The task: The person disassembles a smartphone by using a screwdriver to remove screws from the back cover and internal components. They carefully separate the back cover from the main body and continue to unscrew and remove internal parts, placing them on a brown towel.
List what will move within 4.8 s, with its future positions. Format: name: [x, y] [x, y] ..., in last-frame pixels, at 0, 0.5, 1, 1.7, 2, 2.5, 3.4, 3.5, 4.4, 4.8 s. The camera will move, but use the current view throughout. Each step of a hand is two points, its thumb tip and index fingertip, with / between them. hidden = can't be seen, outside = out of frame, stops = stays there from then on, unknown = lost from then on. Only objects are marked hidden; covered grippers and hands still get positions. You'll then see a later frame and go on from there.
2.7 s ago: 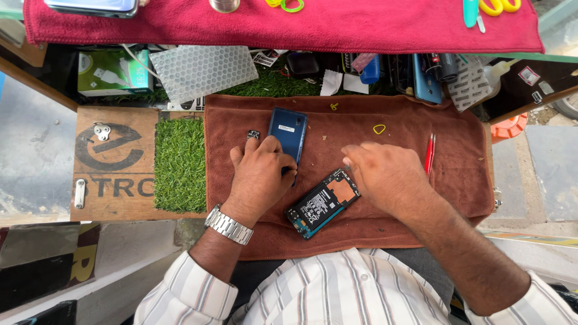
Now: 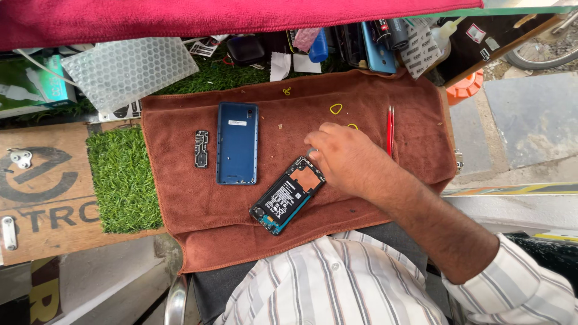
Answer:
opened smartphone body with exposed battery: [287, 195] [287, 195] [284, 194] [284, 193] [284, 193] [295, 188] [306, 187] [307, 187] [310, 187] [312, 186]
silver precision screwdriver: [312, 151] hidden hidden hidden hidden hidden [351, 159] [352, 160] [345, 162] [331, 175]
right hand: [311, 156]/[310, 146] [311, 155]/[316, 151] [305, 156]/[307, 153] [304, 156]/[308, 154] [304, 155]/[306, 153] [303, 149]/[306, 146] [347, 162]/[348, 152] [348, 162]/[350, 154] [342, 167]/[340, 158] [336, 178]/[329, 172]

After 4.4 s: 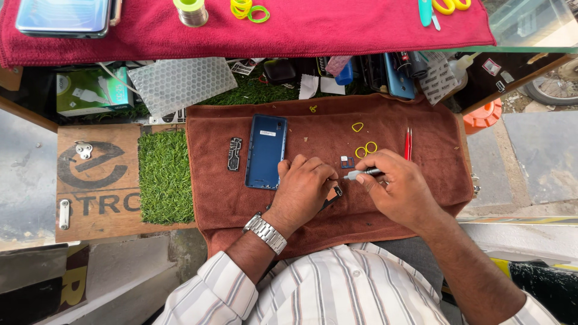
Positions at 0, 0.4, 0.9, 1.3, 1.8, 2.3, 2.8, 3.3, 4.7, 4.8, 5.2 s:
opened smartphone body with exposed battery: [329, 195] [331, 195] [330, 195] [330, 196] [323, 197] [303, 199] stops
silver precision screwdriver: [363, 173] [349, 184] [348, 184] [347, 184] [346, 184] [343, 180] [341, 182] [337, 184] [344, 181] stops
left hand: [333, 182]/[333, 181] [332, 193]/[334, 187] [333, 194]/[334, 187] [331, 194]/[335, 188] [319, 189]/[328, 181] [257, 161]/[257, 160] [264, 178]/[260, 178] [265, 174]/[263, 172] [257, 178]/[255, 181] [260, 182]/[255, 181] [259, 176]/[252, 177]
right hand: [360, 178]/[358, 170] [354, 187]/[348, 181] [366, 195]/[344, 191] [365, 195]/[346, 190] [351, 189]/[346, 176] [351, 186]/[340, 163] [347, 180]/[346, 166] [344, 191]/[334, 172] [348, 178]/[350, 172] [346, 177]/[346, 171] [342, 177]/[338, 160]

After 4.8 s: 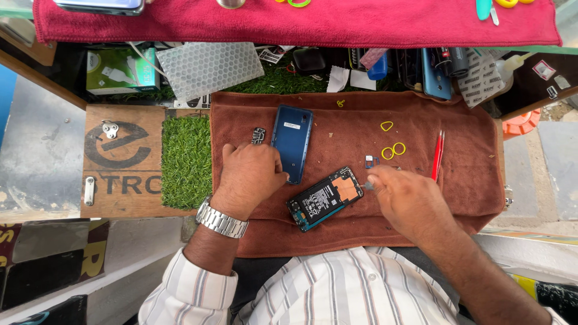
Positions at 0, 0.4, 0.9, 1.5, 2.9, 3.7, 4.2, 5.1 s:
small black phone speaker module: [258, 137] [258, 137] [258, 137] [255, 137] [304, 224] [305, 222] [304, 221] [248, 169]
left hand: [280, 178]/[275, 178] [279, 172]/[272, 173] [281, 173]/[273, 171] [276, 161]/[269, 159] [293, 230]/[294, 218] [308, 237]/[305, 210] [309, 235]/[304, 209] [256, 180]/[249, 148]
right hand: [371, 181]/[371, 175] [368, 181]/[365, 163] [368, 189]/[367, 174] stops

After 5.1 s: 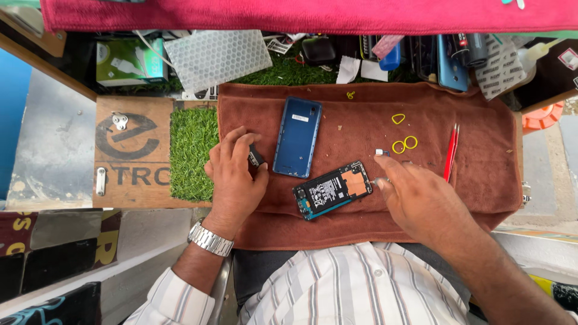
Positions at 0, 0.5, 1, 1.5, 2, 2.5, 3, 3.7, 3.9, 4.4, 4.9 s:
opened smartphone body with exposed battery: [332, 190] [332, 190] [332, 190] [332, 190] [332, 190] [332, 190] [334, 188] [333, 190] [333, 191] [332, 190] [344, 181]
silver precision screwdriver: [381, 177] [379, 178] [379, 179] [379, 181] [379, 182] [391, 181] [372, 208] [369, 213] [366, 213] [354, 204] [353, 206]
small black phone speaker module: [256, 158] hidden hidden hidden hidden [247, 148] stops
left hand: [263, 169]/[257, 136] [285, 168]/[282, 166] [288, 159]/[284, 159] [288, 150]/[289, 149] [287, 160]/[288, 159] [307, 171]/[300, 169] [327, 219]/[325, 212] [328, 221]/[326, 214] [327, 221]/[324, 214] [317, 230]/[319, 185] [325, 221]/[314, 184]
right hand: [385, 184]/[382, 162] [380, 184]/[375, 164] [384, 184]/[381, 169] [382, 187]/[384, 174] [384, 189]/[379, 176] [390, 186]/[389, 171] [371, 208]/[371, 198] [368, 214]/[367, 203] [364, 218]/[361, 203] [353, 211]/[351, 198] [354, 212]/[351, 200]

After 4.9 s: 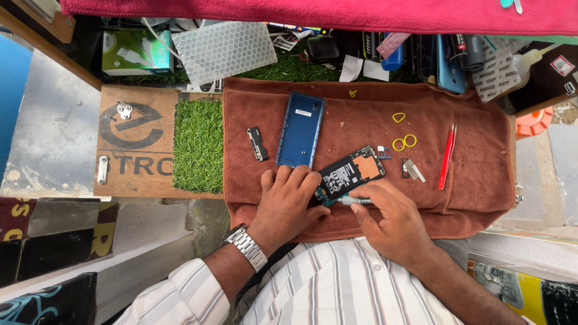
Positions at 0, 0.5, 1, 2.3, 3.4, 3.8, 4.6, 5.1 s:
left hand: [326, 215]/[317, 179] [325, 213]/[309, 192] [324, 211]/[309, 190] [302, 154]/[301, 150] [288, 152]/[291, 134] [295, 154]/[292, 150] [291, 152]/[285, 153] [332, 184]/[325, 176]
right hand: [356, 207]/[354, 194] [356, 204]/[354, 193] [337, 215]/[331, 192] [336, 209]/[330, 181] [336, 214]/[324, 186] [337, 211]/[326, 184] [340, 217]/[318, 197] [340, 220]/[323, 195]

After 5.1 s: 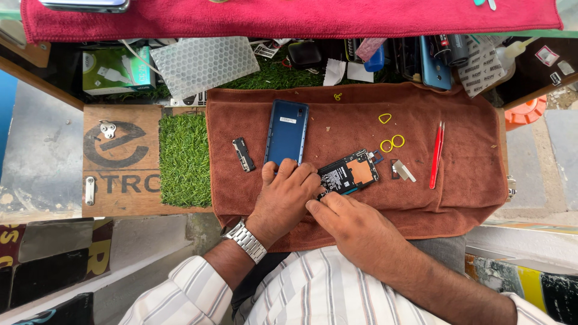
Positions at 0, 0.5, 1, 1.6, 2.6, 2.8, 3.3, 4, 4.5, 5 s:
opened smartphone body with exposed battery: [340, 178] [341, 178] [344, 180] [345, 180] [352, 183] [350, 186] [349, 185] [351, 181] [349, 181] [335, 182]
silver precision screwdriver: hidden hidden [401, 162] [411, 159] [392, 171] [388, 172] [385, 175] [371, 168] [364, 169] [358, 169]
left hand: [321, 191]/[315, 183] [319, 189]/[313, 186] [322, 192]/[314, 184] [316, 187]/[317, 179] [350, 176]/[347, 169] [349, 177]/[346, 173] [347, 182]/[346, 175] [351, 190]/[352, 167] [351, 190]/[351, 167] [281, 146]/[282, 137]
right hand: [331, 227]/[312, 204] [337, 211]/[326, 195] [398, 164]/[402, 149] [405, 159]/[411, 145] [389, 175]/[392, 160] [387, 176]/[388, 162] [381, 179]/[381, 163] [372, 172]/[369, 161] [368, 180]/[357, 170] [368, 171]/[361, 151]

